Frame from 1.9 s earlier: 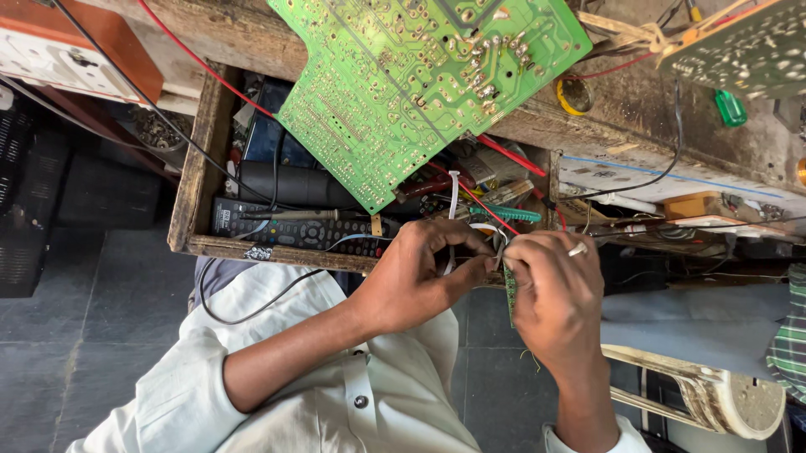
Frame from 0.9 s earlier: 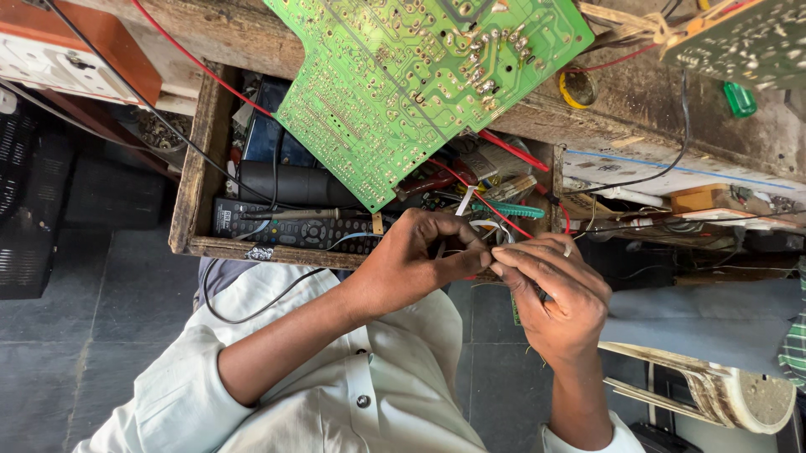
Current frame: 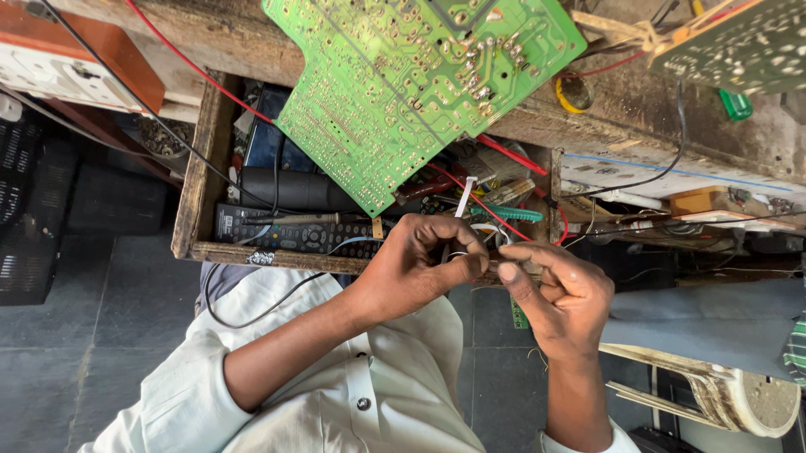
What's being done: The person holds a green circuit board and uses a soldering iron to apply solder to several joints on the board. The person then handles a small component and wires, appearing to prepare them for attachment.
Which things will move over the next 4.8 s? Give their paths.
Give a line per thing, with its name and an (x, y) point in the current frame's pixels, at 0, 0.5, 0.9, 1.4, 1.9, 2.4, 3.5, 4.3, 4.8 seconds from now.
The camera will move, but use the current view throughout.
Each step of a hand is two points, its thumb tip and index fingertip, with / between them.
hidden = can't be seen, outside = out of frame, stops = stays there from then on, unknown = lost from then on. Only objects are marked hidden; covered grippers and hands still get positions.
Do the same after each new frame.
small round yellow flux tin: (573, 93) (573, 93) (573, 93) (573, 93) (595, 125) (535, 202) (527, 206) (520, 210) (519, 213)
narrow green circuit strip with white ribbon cable: (518, 308) (513, 235) (524, 234) (534, 283) (531, 283) (513, 286) (513, 290) stops
left hand: (485, 264)/(485, 265) (483, 264)/(484, 275) (492, 268)/(492, 272) (502, 233)/(495, 233) (511, 223)/(489, 249) (507, 222)/(491, 238) (499, 220)/(488, 237) (499, 209)/(483, 234) (500, 208)/(481, 228)
right hand: (503, 267)/(509, 250) (492, 273)/(504, 261) (507, 263)/(517, 261) (593, 138)/(621, 113) (571, 150)/(632, 112) (521, 219)/(592, 191) (514, 221)/(567, 196) (501, 227)/(554, 206) (501, 229)/(554, 208)

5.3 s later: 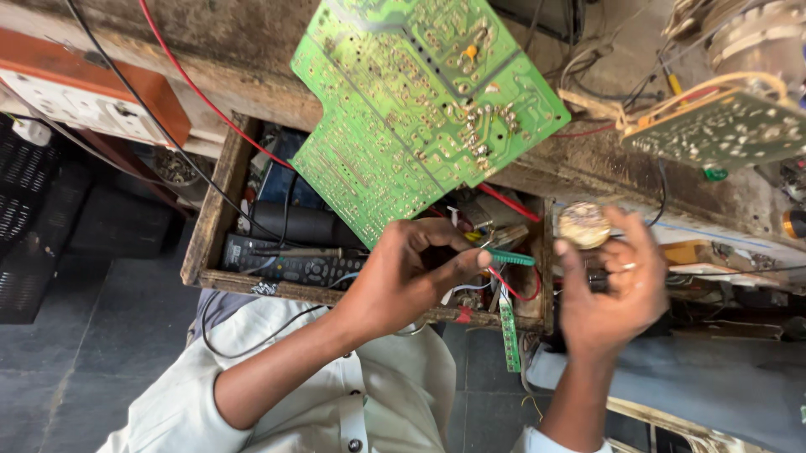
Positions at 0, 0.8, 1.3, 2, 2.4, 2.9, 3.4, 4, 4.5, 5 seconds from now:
small round yellow flux tin: (584, 225) (581, 145) stops
narrow green circuit strip with white ribbon cable: (509, 327) (513, 333) (453, 288) (452, 278) (499, 280) (499, 279) (498, 277) (495, 277) (447, 282) (459, 284)
left hand: (485, 258)/(468, 269) (436, 239)/(440, 245) (454, 257)/(450, 265) (445, 262)/(450, 251) (437, 258)/(453, 246) (426, 260)/(450, 244) (425, 263)/(450, 245) (438, 240)/(440, 232) (467, 178)/(469, 161) (479, 166)/(475, 158)
right hand: (560, 240)/(628, 216) (578, 168)/(602, 166) (469, 249)/(467, 237) (468, 250)/(476, 240) (466, 248)/(473, 237) (464, 247)/(472, 236) (464, 247)/(469, 238) (462, 236)/(471, 225) (489, 179)/(501, 167) (513, 184)/(522, 173)

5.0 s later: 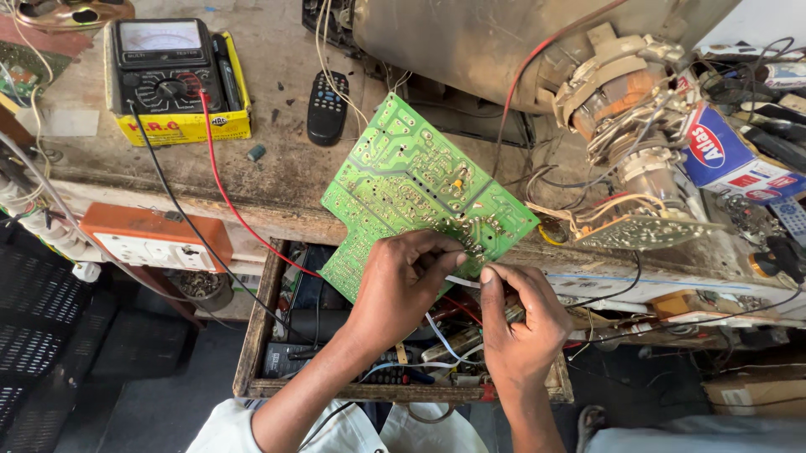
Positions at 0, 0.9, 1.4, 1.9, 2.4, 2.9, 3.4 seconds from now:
narrow green circuit strip with white ribbon cable: (458, 357) (461, 359) (458, 357) (456, 356) (454, 356) (455, 357) (515, 378)
right hand: (490, 271)/(495, 262) (492, 266)/(497, 257) (480, 239)/(495, 241) (476, 238)/(489, 242) (473, 238)/(487, 240) (473, 239)/(488, 239) (508, 249)/(520, 245)

